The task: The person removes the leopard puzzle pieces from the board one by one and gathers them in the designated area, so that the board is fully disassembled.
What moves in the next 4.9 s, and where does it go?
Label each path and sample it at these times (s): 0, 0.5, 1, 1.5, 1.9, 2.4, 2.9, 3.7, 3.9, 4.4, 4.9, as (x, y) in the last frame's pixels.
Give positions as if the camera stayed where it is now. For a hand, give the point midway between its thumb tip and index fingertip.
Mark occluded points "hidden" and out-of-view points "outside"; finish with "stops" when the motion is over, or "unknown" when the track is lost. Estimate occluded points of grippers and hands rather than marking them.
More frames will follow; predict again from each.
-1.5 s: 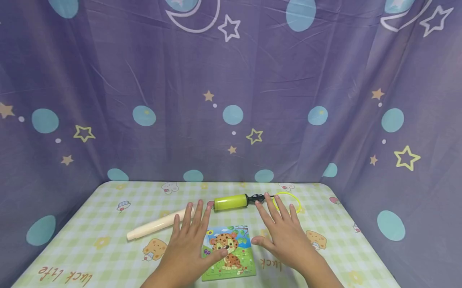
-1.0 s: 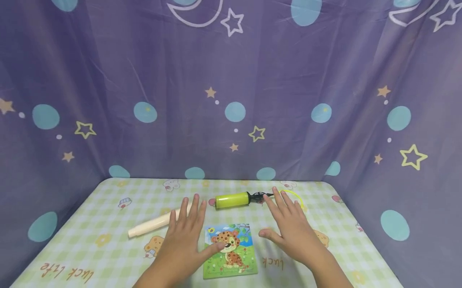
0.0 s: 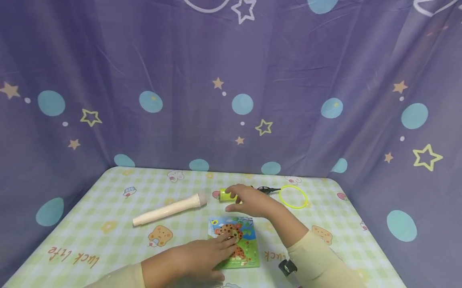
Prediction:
blue corner puzzle piece with yellow motif: (216, 224) (214, 225) (214, 225) (215, 224) (216, 223) (247, 211) (265, 224) stops
right hand: (220, 202) (212, 228) (213, 227) (212, 224) (213, 222) (239, 208) (256, 219) (256, 221) (255, 221) (234, 216) (222, 229)

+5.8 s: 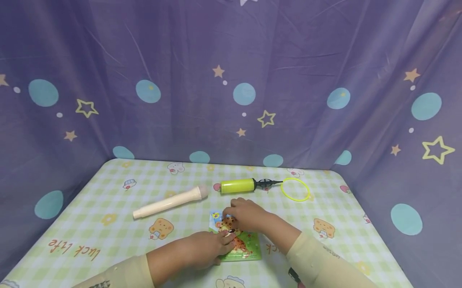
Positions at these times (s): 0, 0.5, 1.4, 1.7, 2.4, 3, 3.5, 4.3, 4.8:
leopard forehead puzzle piece: (229, 219) (228, 218) (251, 207) (271, 210) (282, 217) (282, 217) (280, 218) (282, 217) (284, 217)
right hand: (222, 222) (220, 223) (242, 204) (262, 207) (272, 214) (271, 213) (272, 214) (254, 215) (236, 226)

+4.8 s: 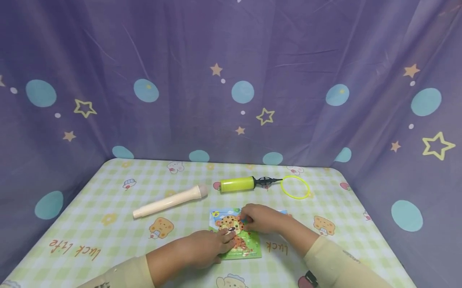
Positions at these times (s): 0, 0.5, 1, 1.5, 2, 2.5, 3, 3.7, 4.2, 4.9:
blue-green corner puzzle piece: (245, 219) (245, 217) (245, 217) (245, 216) (245, 213) (255, 203) (279, 200) (301, 217) stops
right hand: (236, 225) (236, 223) (236, 223) (234, 218) (233, 218) (243, 205) (268, 202) (290, 214) (290, 213) (281, 211)

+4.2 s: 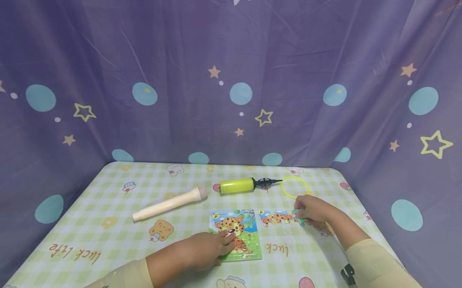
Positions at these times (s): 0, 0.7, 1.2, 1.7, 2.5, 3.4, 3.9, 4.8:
green and blue edge puzzle piece: (250, 234) (250, 234) (250, 234) (246, 234) (243, 232) (257, 219) (291, 228) (302, 234)
right hand: (290, 214) (281, 212) (241, 230) (237, 239) (237, 236) (253, 220) (284, 225) (298, 229)

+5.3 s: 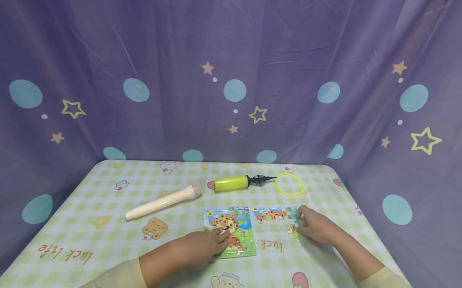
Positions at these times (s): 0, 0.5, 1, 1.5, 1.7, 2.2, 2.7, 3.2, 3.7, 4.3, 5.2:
leopard face puzzle piece: (230, 228) (230, 228) (229, 229) (228, 229) (227, 229) (227, 229) (229, 227) (236, 223) (257, 216) (279, 228) (279, 229)
right hand: (289, 222) (246, 215) (223, 229) (224, 231) (224, 231) (224, 230) (226, 226) (232, 222) (253, 208) (274, 221) (276, 225)

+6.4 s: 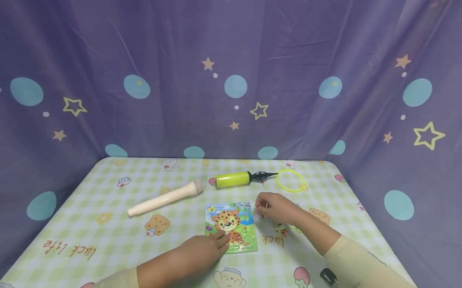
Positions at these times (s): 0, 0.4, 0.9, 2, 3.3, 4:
green flowered edge puzzle piece: (212, 227) (212, 227) (217, 224) (250, 205) (263, 224) hidden
right hand: (251, 210) (217, 221) (213, 226) (244, 203) (259, 222) (243, 223)

